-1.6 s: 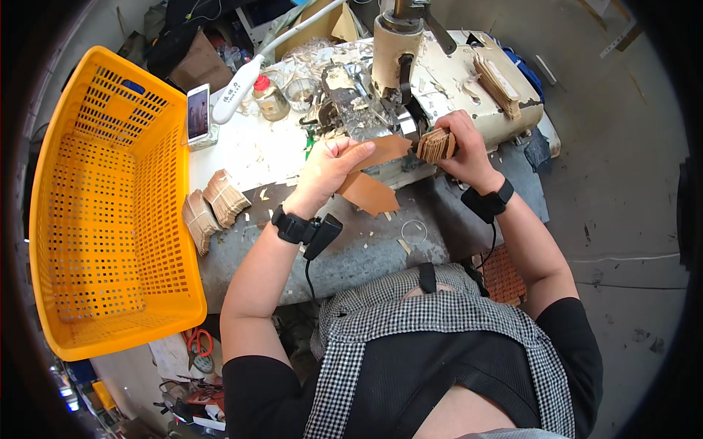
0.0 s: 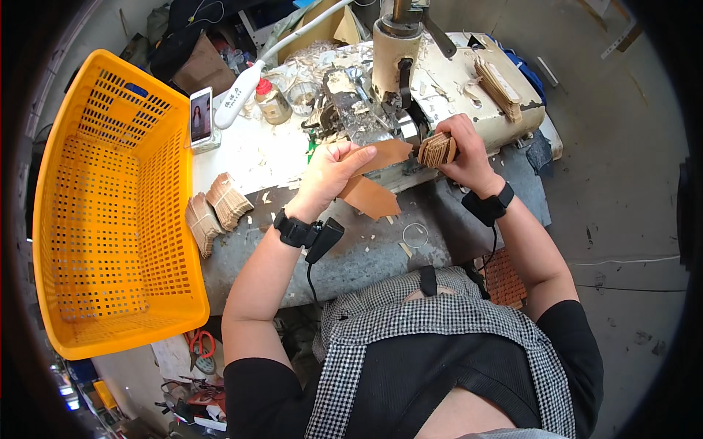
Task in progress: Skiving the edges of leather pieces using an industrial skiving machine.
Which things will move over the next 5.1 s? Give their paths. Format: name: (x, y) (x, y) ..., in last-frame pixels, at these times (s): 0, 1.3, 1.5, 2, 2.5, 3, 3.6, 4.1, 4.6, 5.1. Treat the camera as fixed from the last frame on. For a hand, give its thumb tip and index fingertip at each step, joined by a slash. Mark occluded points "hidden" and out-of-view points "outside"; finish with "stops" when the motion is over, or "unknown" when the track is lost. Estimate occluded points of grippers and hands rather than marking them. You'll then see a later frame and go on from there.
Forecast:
stack of brown leather pieces: (437, 150) (458, 137) (472, 126) (434, 139) (453, 133) (444, 140) (492, 133) (510, 188) (380, 224) (345, 256)
fanned brown leather pieces: (371, 180) (367, 178) (368, 179) (375, 185) (374, 155) (381, 158) hidden hidden hidden hidden
left hand: (371, 151)/(365, 167) (368, 148)/(369, 160) (368, 150)/(369, 160) (376, 146)/(370, 158) (363, 135)/(357, 141) (375, 146)/(368, 141) (368, 160)/(364, 158) (412, 210)/(406, 199) (388, 256)/(369, 222) (349, 269)/(334, 250)
right hand: (435, 155)/(440, 133) (442, 145)/(447, 124) (448, 138)/(454, 118) (435, 148)/(433, 125) (447, 149)/(446, 118) (448, 153)/(443, 123) (466, 150)/(469, 119) (522, 178)/(486, 147) (368, 212)/(357, 219) (365, 268)/(345, 235)

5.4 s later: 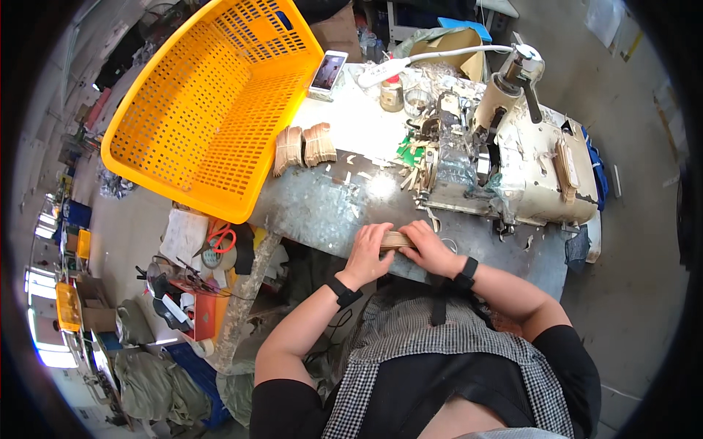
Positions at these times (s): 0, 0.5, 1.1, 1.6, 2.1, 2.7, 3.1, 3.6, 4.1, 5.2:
stack of brown leather pieces: (395, 240) (411, 229) (430, 248) (431, 231) (436, 195) (440, 187) (498, 193) (505, 185) (505, 188) (481, 203)
left hand: (390, 249)/(390, 226) (398, 128)/(410, 113) (419, 117)/(420, 112) (419, 245)/(452, 207) (430, 189)/(434, 184) (449, 166)/(437, 175) (447, 165)/(439, 173) stops
right hand: (403, 250)/(400, 229) (418, 247)/(424, 228) (430, 267)/(444, 252) (430, 240)/(433, 222) (464, 194)/(470, 191) (493, 196)/(499, 175) (492, 191)/(498, 172) (497, 185)/(507, 173) (501, 188)/(506, 174) (488, 199)/(492, 184)

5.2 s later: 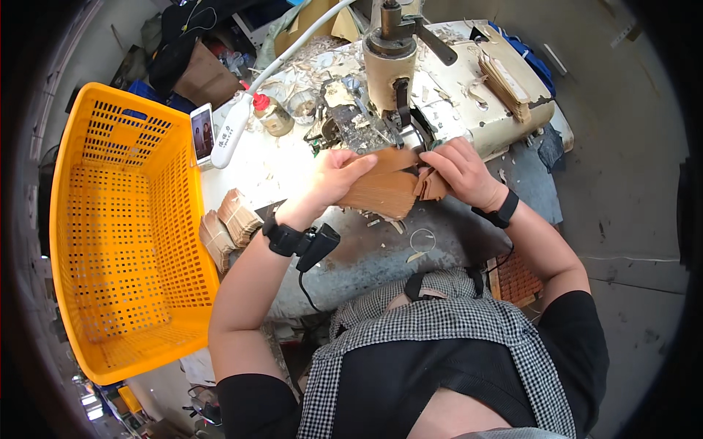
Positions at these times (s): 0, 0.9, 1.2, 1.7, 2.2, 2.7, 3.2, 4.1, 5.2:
stack of brown leather pieces: (431, 183) (433, 183) (447, 155) (448, 144) (434, 117) (443, 162) (446, 147) stops
fanned brown leather pieces: (381, 185) (382, 186) (373, 197) (376, 200) (377, 203) (374, 186) (373, 191) (369, 199) (370, 190)
left hand: (374, 164)/(369, 172) (373, 166)/(367, 172) (372, 177)/(368, 178) (377, 173)/(367, 181) (375, 178)/(366, 185) (373, 160)/(362, 171) (370, 167)/(363, 172) (368, 170)/(363, 180) (371, 163)/(365, 173)
right hand: (435, 172)/(432, 158) (439, 167)/(436, 153) (445, 153)/(447, 137) (444, 140)/(448, 123) (417, 122)/(414, 112) (438, 159)/(442, 140) (429, 162)/(436, 134) (440, 161)/(439, 134) (438, 160)/(437, 132)

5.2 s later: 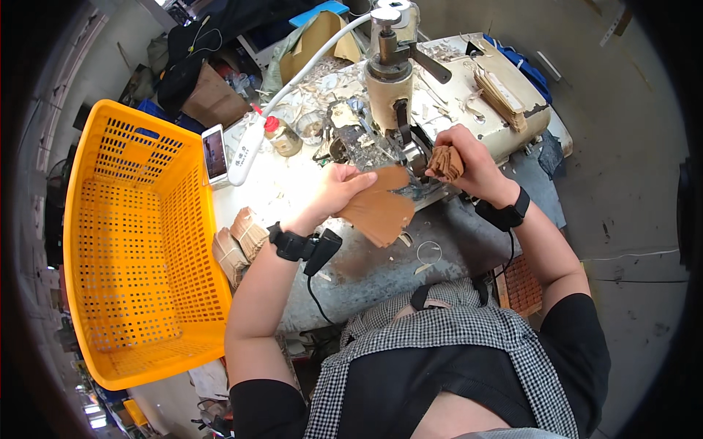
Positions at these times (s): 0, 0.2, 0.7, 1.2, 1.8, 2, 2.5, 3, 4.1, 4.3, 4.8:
stack of brown leather pieces: (445, 162) (432, 168) (432, 169) (442, 166) (443, 168) (447, 163) (447, 162) (435, 167) (448, 163) (436, 169) (449, 170)
fanned brown leather pieces: (378, 205) (397, 213) (395, 213) (375, 216) (376, 219) (373, 213) (371, 208) (385, 213) (379, 189) (390, 196) (392, 178)
left hand: (377, 179)/(372, 189) (390, 184)/(386, 193) (390, 183)/(385, 191) (376, 187)/(376, 194) (376, 190)/(374, 198) (373, 185)/(372, 193) (370, 180)/(370, 189) (384, 182)/(379, 192) (372, 178)/(370, 183) (382, 185)/(381, 180) (375, 174)/(371, 169)

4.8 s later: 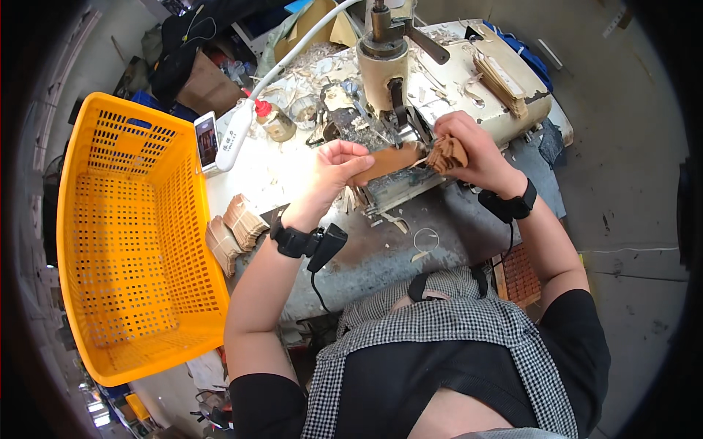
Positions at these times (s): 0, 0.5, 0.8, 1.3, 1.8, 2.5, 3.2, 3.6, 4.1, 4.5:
stack of brown leather pieces: (447, 155) (497, 147) (515, 184) (516, 234) (530, 239) (419, 278) (401, 231) (403, 232) (372, 242) (341, 248)
stack of tan leather strips: (500, 82) (500, 82) (500, 82) (500, 82) (500, 82) (500, 82) (490, 74) (496, 100) (399, 225) (358, 244)
left hand: (370, 158)/(365, 154) (426, 203)/(418, 189) (465, 222)/(456, 203) (506, 254)/(511, 241) (470, 278)/(465, 274) (406, 311)/(424, 277) (426, 250)/(419, 222) (421, 230)/(418, 208) (384, 235)/(384, 212) (358, 242)/(360, 220)
right hand: (444, 166)/(441, 136) (475, 179)/(474, 126) (542, 198)/(492, 153) (538, 250)/(485, 200) (531, 247)/(516, 216) (402, 290)/(404, 246) (516, 109)/(484, 87) (512, 124)/(498, 102) (422, 246)/(407, 209) (387, 259)/(362, 226)

